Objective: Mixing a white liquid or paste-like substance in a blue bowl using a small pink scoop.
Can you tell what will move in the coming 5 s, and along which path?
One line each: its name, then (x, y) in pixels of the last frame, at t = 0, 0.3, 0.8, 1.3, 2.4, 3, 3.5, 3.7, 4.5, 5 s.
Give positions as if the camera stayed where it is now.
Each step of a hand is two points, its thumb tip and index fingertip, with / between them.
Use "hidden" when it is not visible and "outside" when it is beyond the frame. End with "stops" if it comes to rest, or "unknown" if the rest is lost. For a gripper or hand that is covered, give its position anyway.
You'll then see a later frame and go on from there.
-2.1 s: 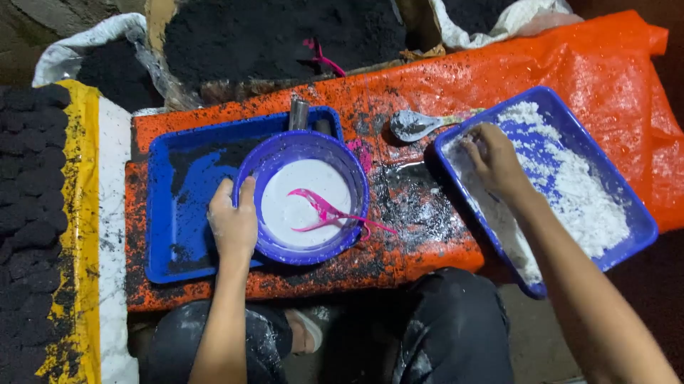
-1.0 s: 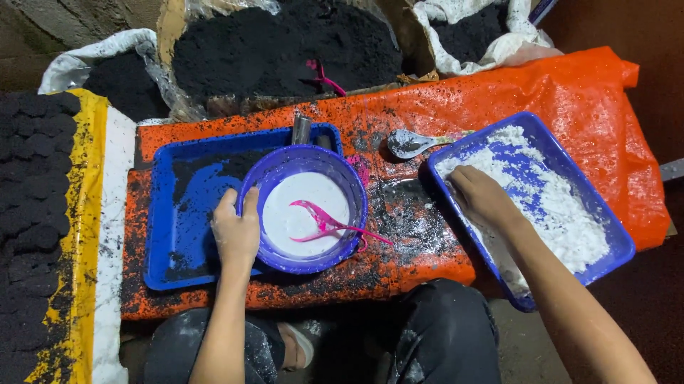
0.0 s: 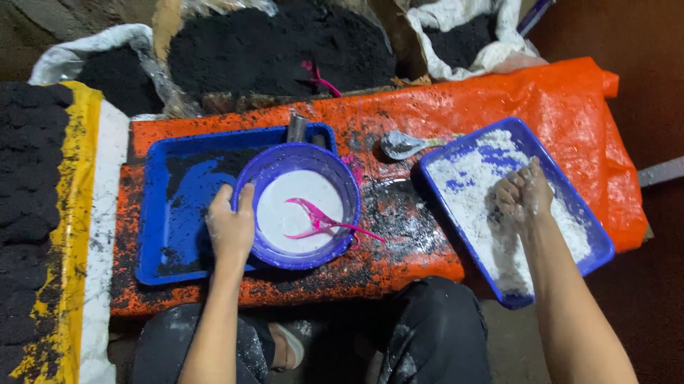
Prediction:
pink plastic mixing scoop: (324, 222) (324, 222) (324, 222) (324, 222) (324, 222) (324, 222) (314, 216) (312, 211) (323, 170) (323, 181)
handful of white powder: (519, 188) (471, 157) (284, 177) (281, 203) hidden hidden hidden hidden hidden hidden
left hand: (251, 185)/(248, 206) (247, 186)/(246, 207) (241, 186)/(239, 202) (240, 187)/(239, 203) (240, 187)/(241, 203) (239, 187)/(240, 204) (235, 190)/(237, 204) (237, 191)/(239, 202) (235, 191)/(238, 194) (239, 192)/(237, 191)
right hand: (535, 159)/(526, 177) (474, 119)/(476, 158) (276, 199)/(275, 183) (278, 200)/(276, 201) (294, 173)/(294, 180) (293, 179)/(293, 174) (302, 233)/(323, 234) (305, 226)/(318, 226) (326, 186)/(327, 170) (321, 200)/(331, 200)

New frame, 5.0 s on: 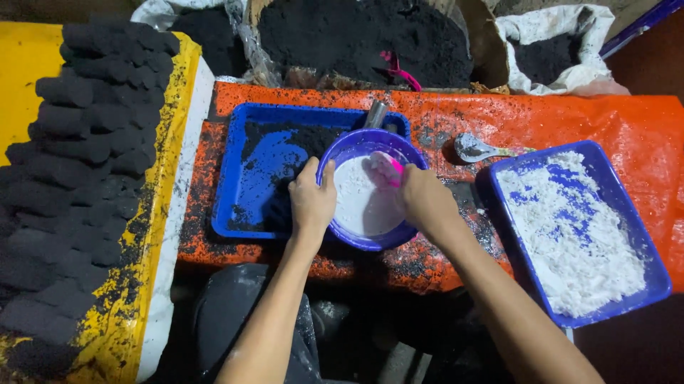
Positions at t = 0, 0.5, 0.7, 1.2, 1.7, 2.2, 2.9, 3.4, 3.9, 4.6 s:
pink plastic mixing scoop: (394, 170) (383, 177) (378, 183) (364, 216) (404, 164) (382, 195) (378, 213) (433, 164) (423, 171) (420, 182)
left hand: (332, 164)/(324, 163) (330, 161)/(321, 161) (328, 161)/(318, 162) (326, 163)/(323, 168) (332, 164)/(328, 168) (327, 163)/(325, 179) (333, 159)/(329, 163) (330, 159)/(327, 165) (330, 155)/(328, 168) (333, 155)/(329, 172)
right hand: (399, 186)/(406, 189) (384, 191)/(388, 194) (378, 193)/(381, 200) (385, 221)/(374, 214) (418, 187)/(421, 176) (388, 213)/(390, 216) (393, 222)/(394, 232) (452, 181)/(461, 175) (445, 188)/(450, 181) (451, 201)/(453, 198)

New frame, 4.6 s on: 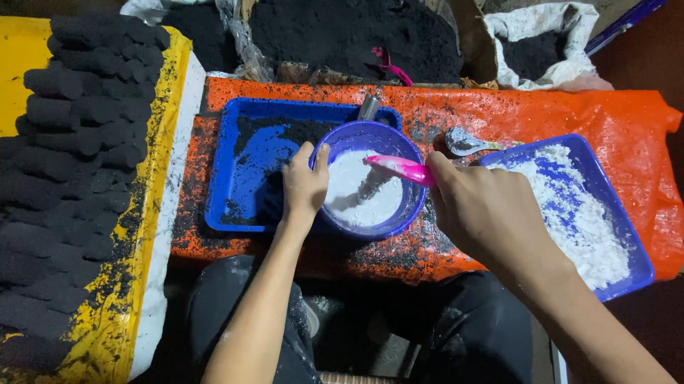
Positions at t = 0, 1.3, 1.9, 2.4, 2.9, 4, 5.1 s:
pink plastic mixing scoop: (413, 171) (435, 155) (383, 220) (355, 207) (354, 194) (381, 154) (376, 153)
left hand: (326, 147)/(323, 164) (323, 145)/(317, 168) (322, 148)/(320, 159) (324, 147)/(316, 147) (325, 149)/(315, 149) (322, 149)/(322, 160) (330, 144)/(329, 155)
right hand: (442, 187)/(444, 184) (466, 173)/(481, 173) (405, 221)/(394, 215) (370, 212)/(370, 213) (359, 200)/(362, 206) (381, 173)/(388, 180) (407, 164)/(403, 157)

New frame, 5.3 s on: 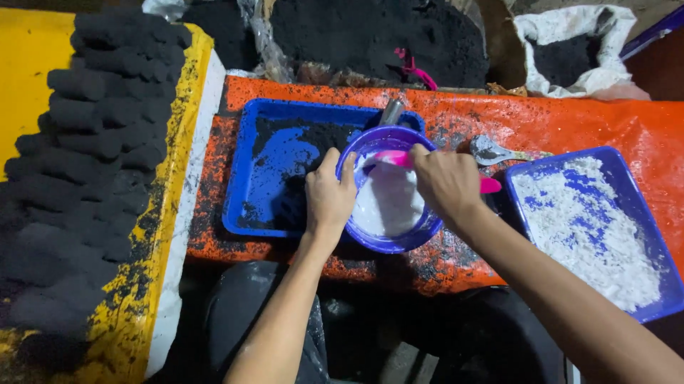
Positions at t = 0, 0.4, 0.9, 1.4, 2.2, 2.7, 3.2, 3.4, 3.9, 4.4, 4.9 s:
pink plastic mixing scoop: (401, 159) (422, 182) (414, 204) (400, 206) (394, 196) (421, 188) (465, 148) (456, 159) (463, 146) (489, 138) (505, 119)
right hand: (430, 173)/(428, 170) (443, 192)/(450, 201) (442, 222)/(449, 218) (403, 215)/(412, 233) (398, 211)/(396, 210) (427, 198)/(426, 189) (490, 158)/(497, 143) (484, 166)/(484, 157) (494, 162)/(500, 150) (526, 155)/(519, 134) (544, 136)/(538, 117)

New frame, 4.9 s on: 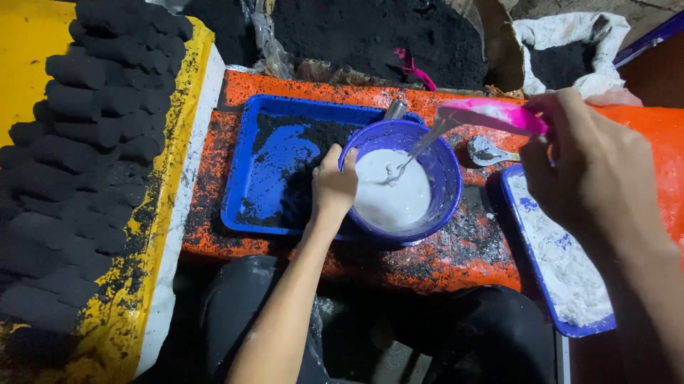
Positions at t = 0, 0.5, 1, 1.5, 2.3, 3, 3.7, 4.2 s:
pink plastic mixing scoop: (504, 116) (427, 156) (406, 157) (390, 173) (434, 213) (376, 178) (427, 176) (405, 209)
left hand: (350, 150)/(347, 168) (353, 152)/(350, 160) (357, 145)/(348, 146) (361, 143)/(350, 145) (359, 148)/(355, 169) (351, 153)/(348, 158) (362, 152)/(358, 165) (359, 151)/(351, 153)
right hand: (542, 133)/(537, 115) (444, 180)/(449, 169) (418, 170)/(420, 178) (397, 184)/(399, 191) (467, 217)/(452, 211) (403, 187)/(392, 173) (448, 198)/(449, 180) (419, 217)/(417, 220)

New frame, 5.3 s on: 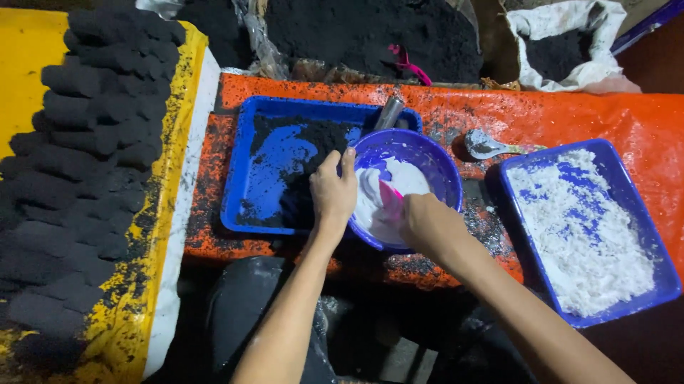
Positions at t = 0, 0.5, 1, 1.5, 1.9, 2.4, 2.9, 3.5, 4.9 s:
pink plastic mixing scoop: (392, 199) (420, 188) (425, 183) (408, 217) (403, 210) (397, 201) (396, 186) (468, 153) (479, 151)
left hand: (351, 152)/(347, 163) (360, 148)/(358, 156) (360, 152)/(357, 170) (357, 152)/(355, 164) (359, 151)/(357, 160) (359, 145)/(357, 152) (361, 141)/(355, 146) (356, 142)/(344, 167) (357, 141)/(348, 165)
right hand: (402, 215)/(405, 222) (451, 213)/(443, 197) (445, 203)/(448, 200) (416, 234)/(426, 244) (415, 231)/(414, 244) (385, 211)/(386, 226) (399, 193)/(401, 202) (490, 158)/(494, 155) (469, 150)/(512, 172)

